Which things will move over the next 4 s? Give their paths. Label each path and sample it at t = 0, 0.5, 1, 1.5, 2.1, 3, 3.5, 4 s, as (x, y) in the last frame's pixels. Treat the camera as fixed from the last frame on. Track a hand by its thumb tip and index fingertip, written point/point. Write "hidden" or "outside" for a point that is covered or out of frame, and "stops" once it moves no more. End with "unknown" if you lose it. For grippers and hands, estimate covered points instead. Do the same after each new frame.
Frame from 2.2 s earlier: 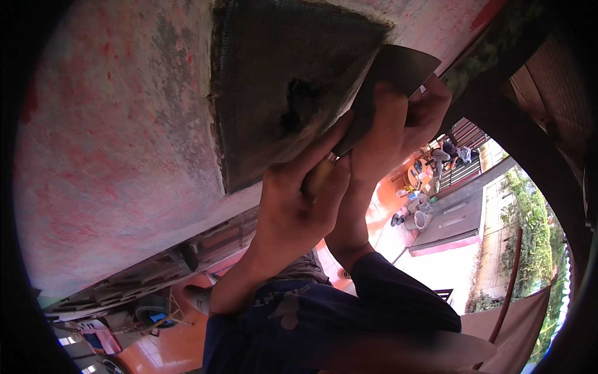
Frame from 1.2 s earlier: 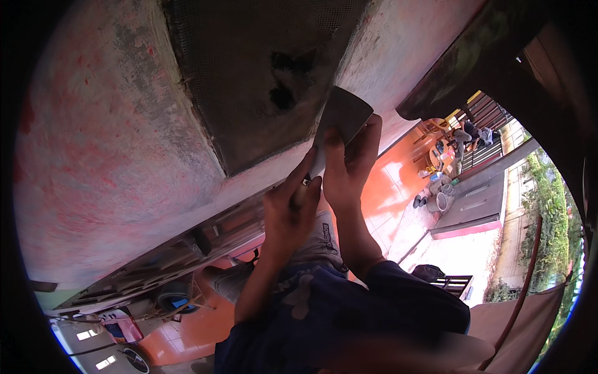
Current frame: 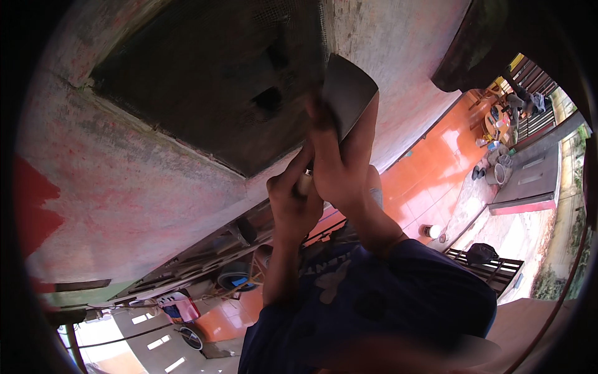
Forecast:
metal putty knife with wooden handle: (335, 122) (349, 127) (359, 165) (373, 160) (339, 127) (329, 119) (329, 105) (333, 97)
left hand: (316, 173)/(308, 136) (324, 182)/(326, 140) (348, 205)/(345, 172) (367, 196)/(353, 160) (334, 173)/(326, 141) (315, 166)/(314, 134) (308, 161)/(307, 132) (314, 163)/(313, 130)
right hand: (319, 113)/(337, 99) (342, 115)/(352, 88) (365, 154)/(356, 110) (386, 125)/(403, 122) (342, 100)/(360, 105) (331, 100)/(352, 112) (321, 94)/(346, 107) (325, 88)/(351, 108)

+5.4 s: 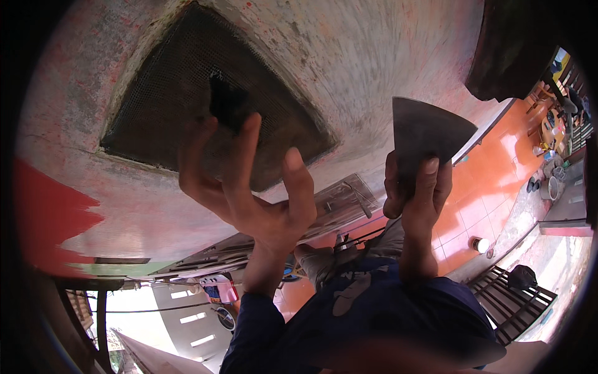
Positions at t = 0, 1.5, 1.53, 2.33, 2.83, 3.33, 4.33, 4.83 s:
metal putty knife with wooden handle: (419, 159) (313, 136) (314, 136) (318, 104) (326, 91) (343, 141) (354, 150) (345, 149)
left hand: (301, 159)/(256, 114) (294, 115)/(240, 75) (293, 115)/(241, 75) (278, 97)/(251, 70) (282, 97)/(256, 70) (274, 99)/(244, 68) (279, 104)/(250, 65) (286, 109)/(254, 66)
right hand: (430, 156)/(397, 153) (293, 173)/(295, 97) (294, 174)/(297, 96) (346, 116)/(302, 78) (355, 107)/(314, 82) (353, 150)/(325, 125) (338, 151)/(342, 144) (332, 148)/(331, 131)

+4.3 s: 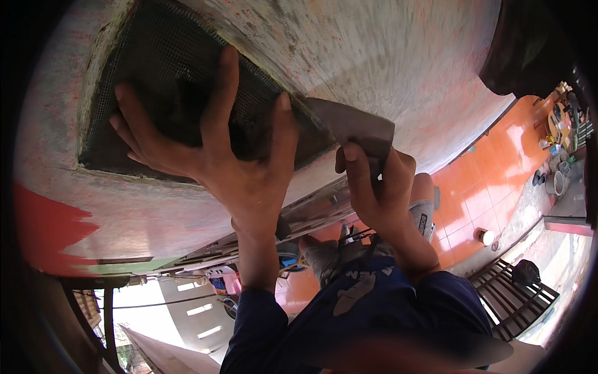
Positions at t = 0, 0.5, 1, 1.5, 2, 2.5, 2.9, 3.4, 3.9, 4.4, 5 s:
metal putty knife with wooden handle: (360, 148) (350, 146) (353, 137) (352, 138) (350, 140) (351, 143) (346, 150) (360, 170) (341, 165) (324, 165) (327, 169)
right hand: (342, 149)/(346, 140) (334, 145)/(333, 126) (335, 144)/(335, 131) (332, 144)/(336, 137) (335, 138)/(339, 131) (334, 148)/(335, 133) (325, 153)/(332, 137) (341, 154)/(343, 141) (330, 136)/(335, 118) (309, 139)/(325, 121) (316, 140)/(329, 126)

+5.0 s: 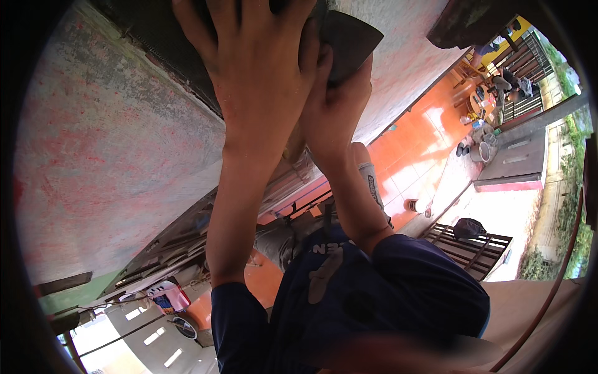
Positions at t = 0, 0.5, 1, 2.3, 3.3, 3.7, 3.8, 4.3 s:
metal putty knife with wooden handle: (329, 79) (330, 80) (355, 73) (335, 70) (356, 108) (348, 97) (346, 96) (344, 80)
left hand: (293, 28)/outside (295, 128)/(297, 92) (326, 127)/(315, 88) (311, 130)/(317, 104) (357, 167)/(339, 118) (341, 157)/(338, 123) (341, 155)/(335, 123) (333, 152)/(331, 122)
right hand: (324, 48)/(335, 39) (324, 46)/(329, 39) (353, 27)/(357, 19) (319, 63)/(344, 32) (378, 65)/(353, 65) (341, 86)/(344, 54) (335, 81)/(342, 57) (330, 71)/(335, 41)

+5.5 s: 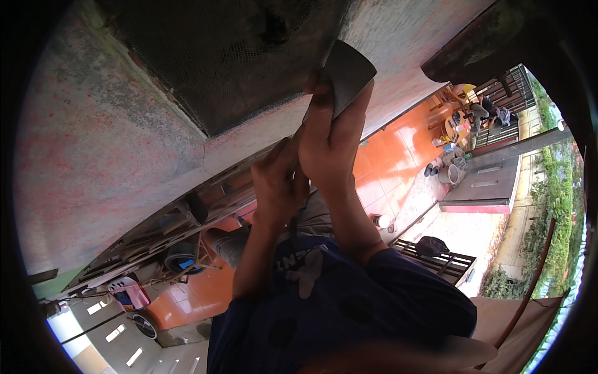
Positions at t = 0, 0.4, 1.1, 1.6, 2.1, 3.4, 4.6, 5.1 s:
metal putty knife with wooden handle: (323, 105) (322, 100) (323, 102) (322, 102) (324, 102) (340, 79) (326, 92) (332, 76)
left hand: (308, 154)/(302, 132) (300, 151)/(294, 134) (292, 160)/(295, 124) (299, 154)/(294, 121) (317, 148)/(305, 128) (301, 150)/(298, 108) (301, 155)/(292, 129) (297, 149)/(296, 109)
right hand: (322, 88)/(329, 72) (315, 87)/(325, 72) (327, 85)/(330, 68) (323, 86)/(327, 65) (318, 83)/(335, 77) (339, 62)/(350, 36) (317, 73)/(336, 51) (329, 58)/(344, 34)

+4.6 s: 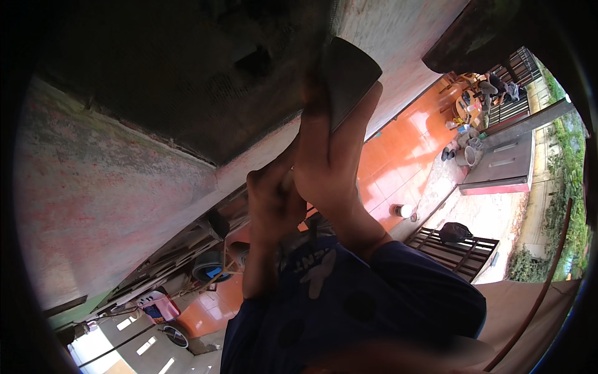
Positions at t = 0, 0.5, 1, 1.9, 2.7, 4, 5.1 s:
metal putty knife with wooden handle: (325, 108) (328, 90) (332, 85) (325, 93) (328, 73) (333, 40) (365, 48)
left hand: (309, 171)/(298, 146) (306, 165)/(298, 127) (308, 160)/(302, 120) (293, 143)/(297, 115) (294, 145)/(294, 112) (303, 126)/(306, 89) (331, 119)/(328, 80)
right hand: (311, 93)/(327, 66) (321, 78)/(333, 47) (316, 73)/(334, 49) (335, 64)/(342, 40) (339, 35)/(346, 22) (345, 6)/outside (366, 2)/outside

